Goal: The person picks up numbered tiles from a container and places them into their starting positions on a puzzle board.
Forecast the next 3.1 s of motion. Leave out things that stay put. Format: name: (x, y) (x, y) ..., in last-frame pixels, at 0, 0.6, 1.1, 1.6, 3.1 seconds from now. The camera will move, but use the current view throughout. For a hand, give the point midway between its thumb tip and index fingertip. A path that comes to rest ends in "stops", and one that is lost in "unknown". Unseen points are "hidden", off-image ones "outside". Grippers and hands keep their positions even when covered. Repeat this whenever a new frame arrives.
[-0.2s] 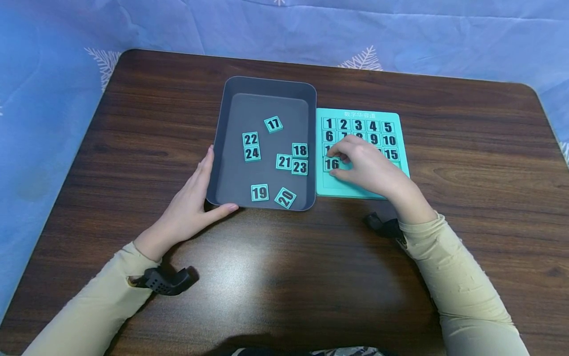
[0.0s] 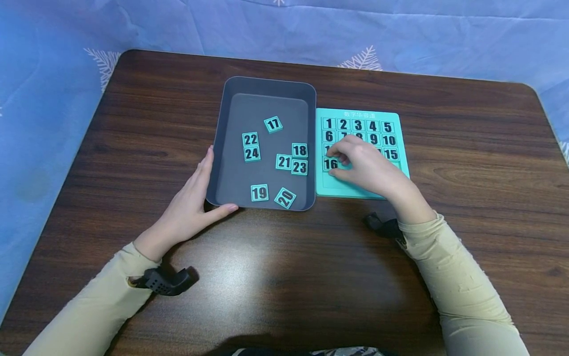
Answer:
right hand: (336, 165) (340, 159) (314, 131) (287, 126) unknown

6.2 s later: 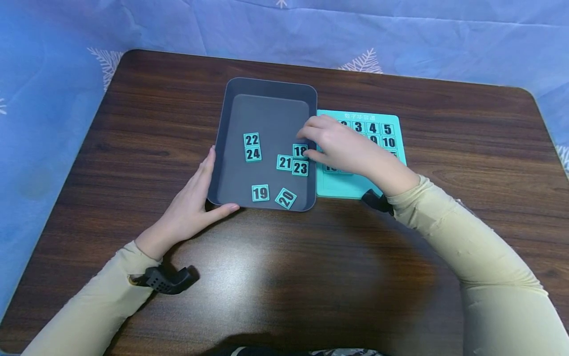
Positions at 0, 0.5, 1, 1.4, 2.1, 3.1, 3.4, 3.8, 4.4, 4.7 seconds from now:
teal number 18 tile: (300, 151) (300, 151) (300, 153) (297, 156) (329, 156) (366, 163) (368, 166) (366, 167) stops
right hand: (308, 148) (303, 151) (303, 155) (300, 157) (333, 157) (369, 165) (370, 167) stops

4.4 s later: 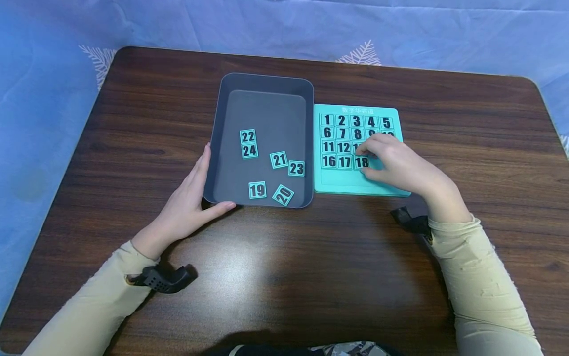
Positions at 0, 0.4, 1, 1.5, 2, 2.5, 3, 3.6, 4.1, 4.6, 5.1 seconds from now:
teal number 19 tile: (257, 190) (257, 190) (257, 190) (257, 190) (257, 190) (257, 190) (257, 190) (256, 188) (268, 177) (327, 164) (365, 162)
right hand: (366, 165) (365, 165) (364, 164) (355, 159) (307, 164) (279, 185) (262, 188) (262, 191) (275, 179) (334, 167) (374, 167)

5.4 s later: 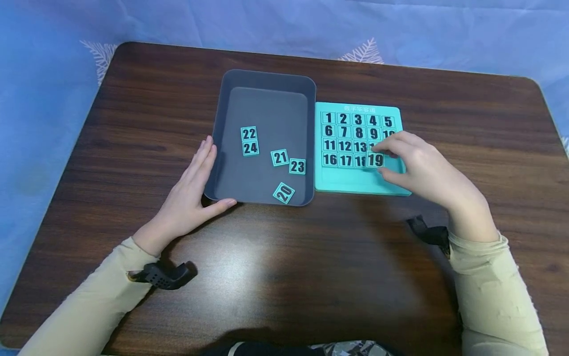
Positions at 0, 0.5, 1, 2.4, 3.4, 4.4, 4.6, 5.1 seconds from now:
teal number 20 tile: (284, 193) (284, 193) (284, 193) (284, 193) (283, 193) (294, 177) (314, 163) (366, 154)
right hand: (383, 163) (390, 162) (388, 163) (355, 164) (286, 193) (299, 179) (319, 166) (371, 158)

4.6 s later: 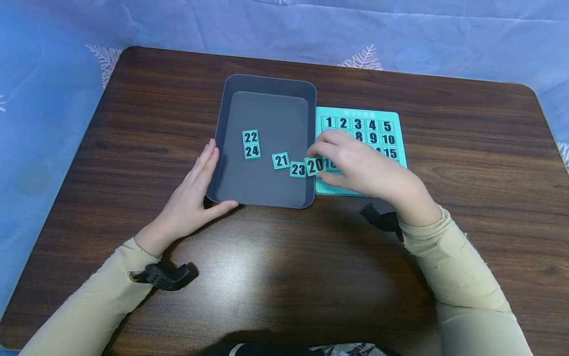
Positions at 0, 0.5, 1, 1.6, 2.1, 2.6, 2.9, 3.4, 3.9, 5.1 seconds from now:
teal number 20 tile: (315, 166) (365, 157) (390, 160) (396, 166) (394, 166) stops
right hand: (320, 169) (370, 162) (394, 164) (402, 168) (400, 169) (399, 170) (398, 170) (391, 166) (355, 147) (291, 154)

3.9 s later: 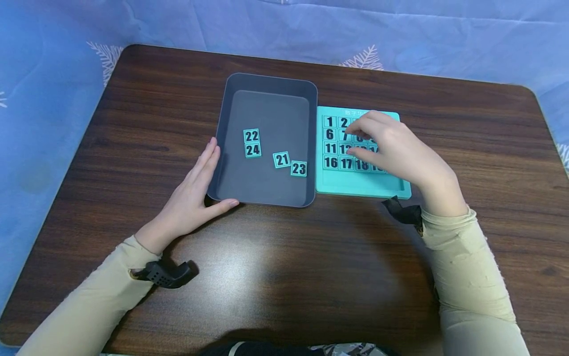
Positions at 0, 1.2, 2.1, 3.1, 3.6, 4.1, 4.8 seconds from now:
teal number 21 tile: (282, 159) (282, 159) (281, 160) (280, 163) (292, 161) (308, 163) (331, 169)
right hand: (355, 147) (292, 154) (283, 161) (283, 164) (295, 164) (312, 166) (335, 171)

